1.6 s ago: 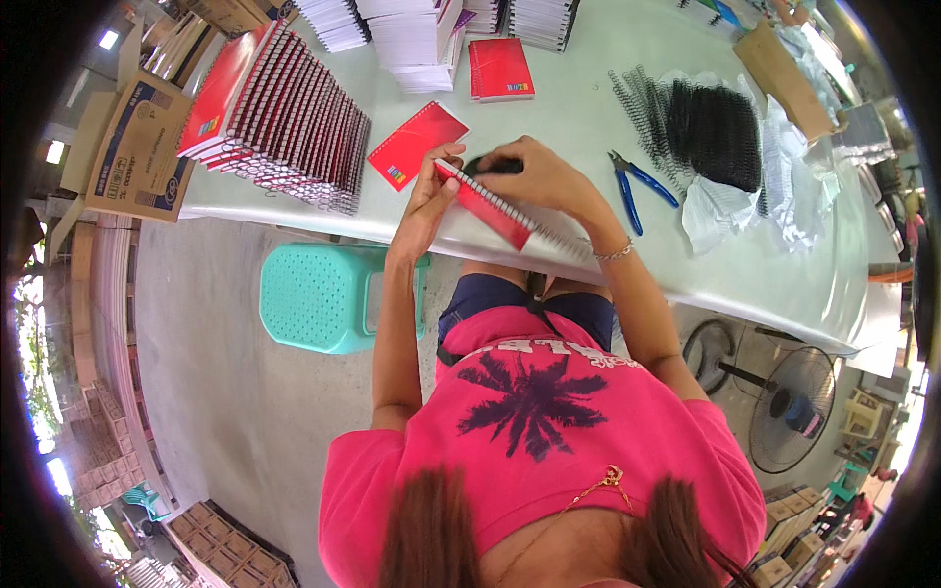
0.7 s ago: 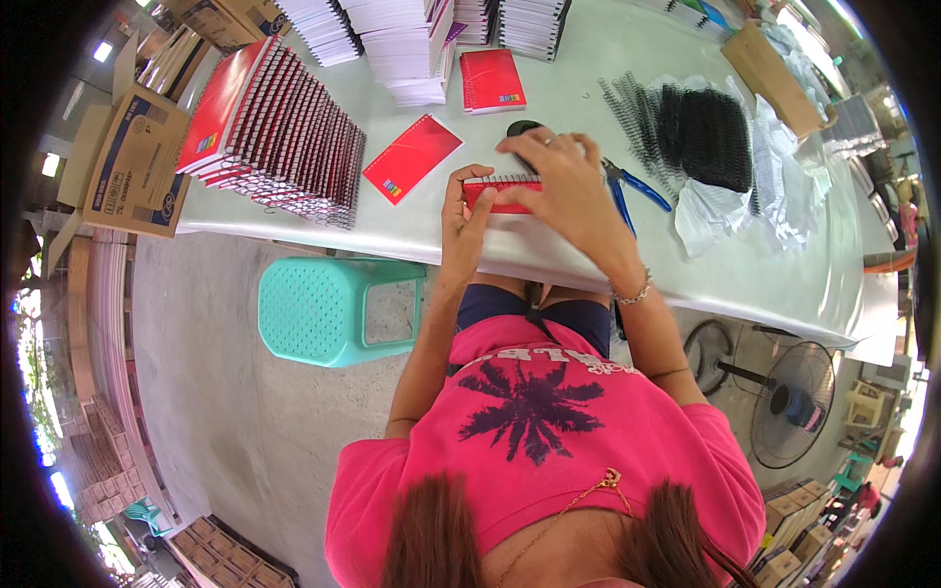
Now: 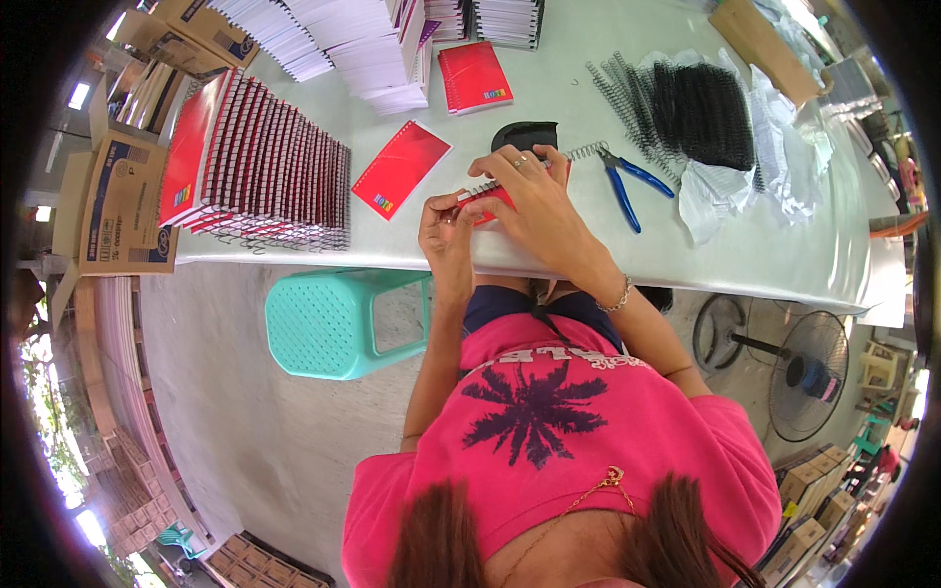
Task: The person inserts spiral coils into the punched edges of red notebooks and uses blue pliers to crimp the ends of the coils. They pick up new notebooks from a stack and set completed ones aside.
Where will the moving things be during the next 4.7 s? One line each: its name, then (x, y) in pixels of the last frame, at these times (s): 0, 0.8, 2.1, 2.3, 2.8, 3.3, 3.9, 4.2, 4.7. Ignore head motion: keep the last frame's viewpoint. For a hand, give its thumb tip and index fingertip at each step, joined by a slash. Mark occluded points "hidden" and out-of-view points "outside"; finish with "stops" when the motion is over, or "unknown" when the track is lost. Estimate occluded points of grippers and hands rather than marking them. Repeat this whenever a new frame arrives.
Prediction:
red notebook: (490, 203) (507, 194) (503, 188) (501, 186) (492, 185) (492, 186) (312, 145) (131, 142) (187, 162)
blue pliers: (628, 181) (628, 181) (541, 220) (486, 242) (473, 246) (488, 268) (611, 177) stops
black spiral coil: (529, 166) (519, 172) (515, 172) (507, 170) (494, 166) (490, 163) (270, 115) (115, 102) hidden
left hand: (472, 206)/(460, 197) (476, 208)/(461, 199) (475, 202)/(471, 190) (471, 204)/(467, 191) (463, 206)/(458, 194) (457, 215)/(455, 194) (252, 189)/(235, 178) (65, 166)/(80, 126) (210, 64)/(245, 67)
right hand: (483, 197)/(483, 190) (536, 168)/(539, 136) (535, 247)/(548, 197) (493, 268)/(496, 217) (482, 268)/(485, 219) (485, 253)/(481, 245) (608, 192)/(621, 159) stops

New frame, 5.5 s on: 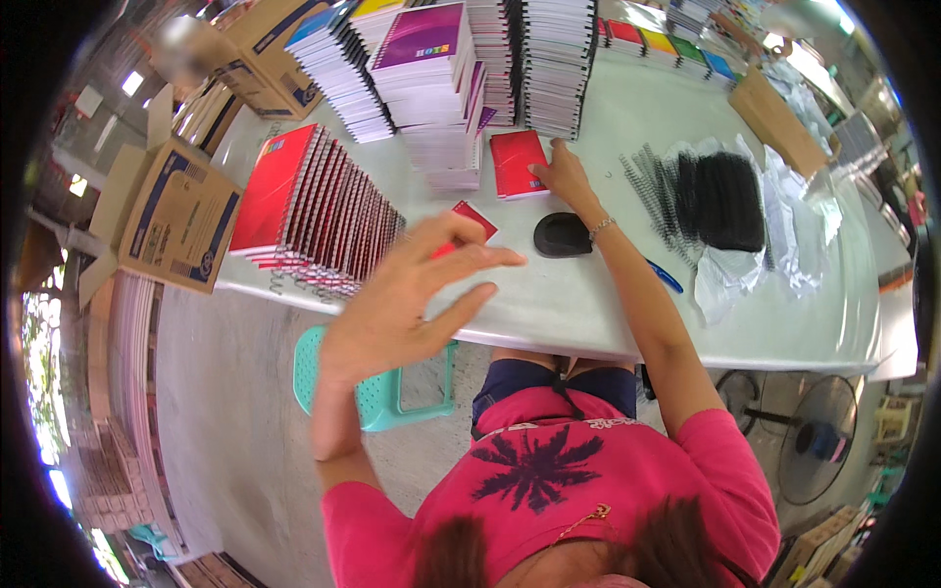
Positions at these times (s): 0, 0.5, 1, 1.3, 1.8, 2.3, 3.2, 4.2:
red notebook: (519, 163) (536, 172) (530, 259) (522, 267) (522, 270) (523, 269) (522, 271) (525, 259)
black spiral coil: hidden hidden hidden hidden hidden (753, 233) (632, 268) (607, 271)
left hand: (483, 281)/(506, 247) (525, 182)/(518, 167) (510, 259)/(514, 244) (533, 280)/(528, 261) (568, 285)/(535, 258) (567, 278)/(537, 258) (566, 282)/(536, 257) (546, 264)/(531, 243)
right hand: (531, 165)/(554, 142) (550, 191)/(555, 169) (754, 187)/(761, 185) (739, 190)/(753, 186) (746, 213)/(757, 211) (748, 211)/(752, 218) (628, 248)/(629, 220) (580, 266)/(583, 258)

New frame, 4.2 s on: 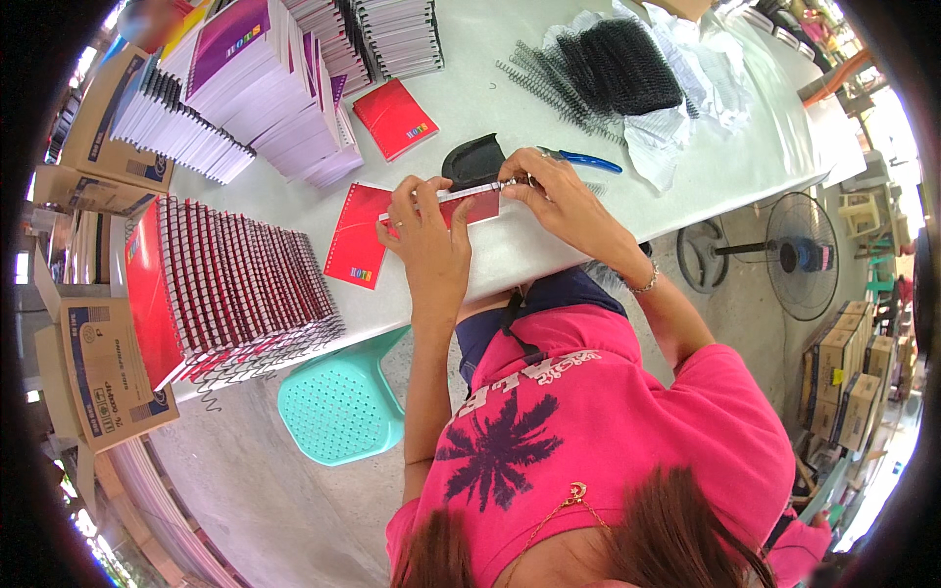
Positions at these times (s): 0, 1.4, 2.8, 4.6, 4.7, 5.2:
red notebook: (448, 209) (441, 244) (454, 236) (482, 232) stops
black rubber pad: (473, 160) (454, 149) (503, 196) (502, 168) (501, 165) (485, 200)
black spiral coil: (541, 182) (534, 225) (528, 225) (532, 225) (529, 220) (520, 230)
left hand: (471, 203)/(445, 189) (484, 245)/(408, 227) (480, 236)/(406, 210) (474, 235)/(432, 209) (461, 235)/(436, 214) (460, 235)/(436, 203)
right hand: (510, 189)/(509, 179) (462, 184)/(464, 157) (519, 217)/(512, 197) (507, 204)/(504, 166) (510, 205)/(502, 168) (508, 222)/(489, 208)

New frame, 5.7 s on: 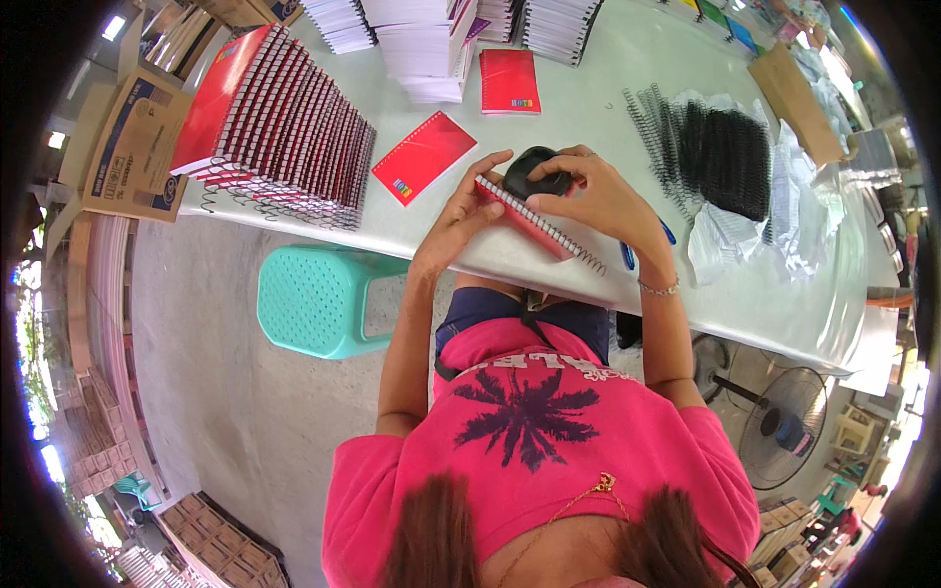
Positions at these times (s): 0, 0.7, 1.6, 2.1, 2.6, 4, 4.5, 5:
red notebook: (526, 220) (539, 204) (550, 202) (549, 200) (553, 199) (225, 97) (213, 94) (213, 94)
red notebook: (509, 81) (509, 81) (509, 81) (509, 81) (509, 81) (509, 81) (508, 82) (534, 78)
blue pliers: (647, 240) (623, 215) (509, 238) (507, 243) (529, 264) (634, 196) (653, 202) (653, 202)
black spiral coil: (541, 225) (548, 190) (556, 185) (555, 183) (552, 180) (266, 88) hidden hidden
left hand: (506, 212)/(506, 157) (512, 198)/(502, 173) (500, 208)/(511, 183) (496, 211)/(508, 190) (499, 214)/(509, 194) (177, 134)/(187, 142) (151, 183)/(138, 195) (476, 122)/(461, 104)
right hand: (534, 213)/(533, 186) (613, 229)/(633, 193) (508, 253)/(513, 215) (510, 254)/(512, 217) (525, 239)/(513, 228) (600, 162)/(603, 143) (504, 90)/(539, 60) (531, 93)/(549, 68)

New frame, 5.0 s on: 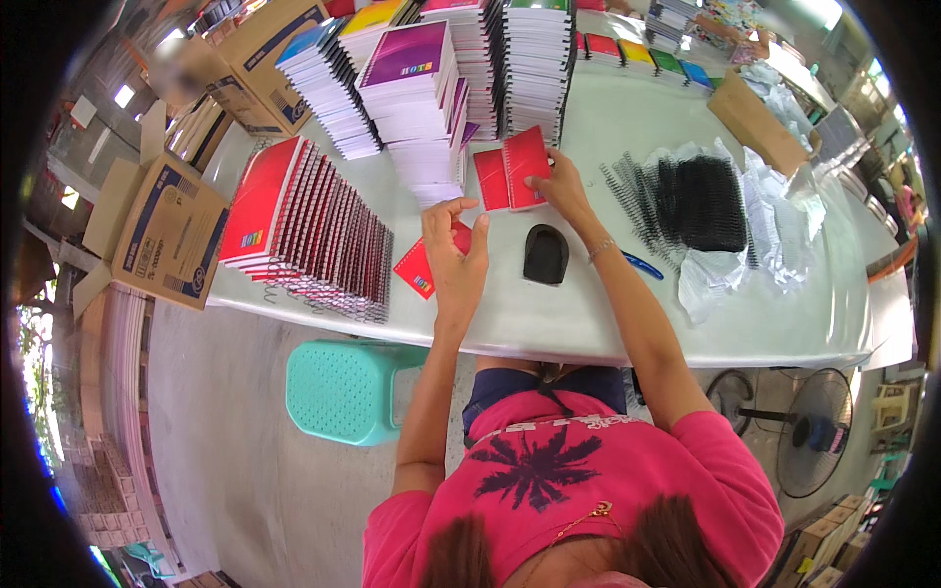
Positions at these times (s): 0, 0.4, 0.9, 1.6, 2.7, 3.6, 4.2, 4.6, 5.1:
red notebook: (526, 168) (541, 218) (497, 295) (499, 292) (499, 291) (501, 291) (500, 290) (504, 289) (499, 280)
black spiral coil: hidden hidden hidden hidden (754, 204) (605, 277) (590, 280) (588, 279) (587, 267)
left hand: (484, 217)/(469, 202) (524, 219)/(517, 208) (484, 295)/(490, 283) (540, 300)/(501, 283) (538, 293)/(499, 279) (537, 292)/(507, 279) (539, 295)/(509, 281) (540, 294)/(506, 279) (517, 283)/(490, 258)
right hand: (526, 181)/(538, 155) (637, 190)/(644, 167) (750, 204)/(751, 205) (729, 211)/(738, 208) (749, 201)/(753, 196) (590, 252)/(587, 222) (562, 287)/(555, 277) (560, 286)/(557, 273) (551, 276)/(554, 268)

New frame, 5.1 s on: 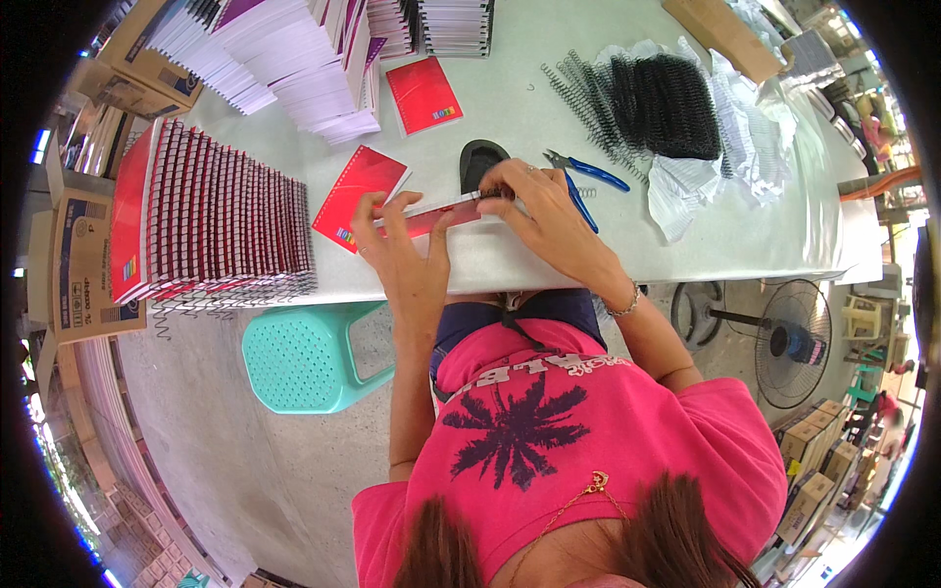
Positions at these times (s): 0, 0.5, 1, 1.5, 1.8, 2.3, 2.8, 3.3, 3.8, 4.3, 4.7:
red notebook: (429, 219) (427, 224) (419, 240) (432, 238) (437, 237) (438, 236) (438, 230) (436, 231) (449, 237) stops
black rubber pad: (481, 165) (481, 165) (480, 182) (494, 188) (499, 191) (500, 214) (515, 197) (503, 249) (514, 196) (524, 206) (526, 201)
black spiral coil: (534, 190) (524, 215) (514, 239) (509, 229) (529, 243) (518, 253) (528, 230) (539, 206) (541, 228) stops
left hand: (452, 218)/(414, 195) (454, 218)/(397, 203) (450, 243)/(390, 214) (454, 243)/(395, 214) (460, 243)/(405, 214) (461, 246)/(410, 217) (463, 236)/(411, 208) (468, 229)/(415, 204) (475, 236)/(426, 215) stops
right hand: (492, 205)/(493, 195) (484, 202)/(484, 199) (500, 221)/(492, 192) (509, 226)/(506, 195) (524, 226)/(517, 201) (516, 237)/(508, 224) (528, 252)/(523, 222) (534, 290)/(529, 279) (541, 185)/(524, 204) (562, 196)/(535, 213) (562, 201)/(540, 209)

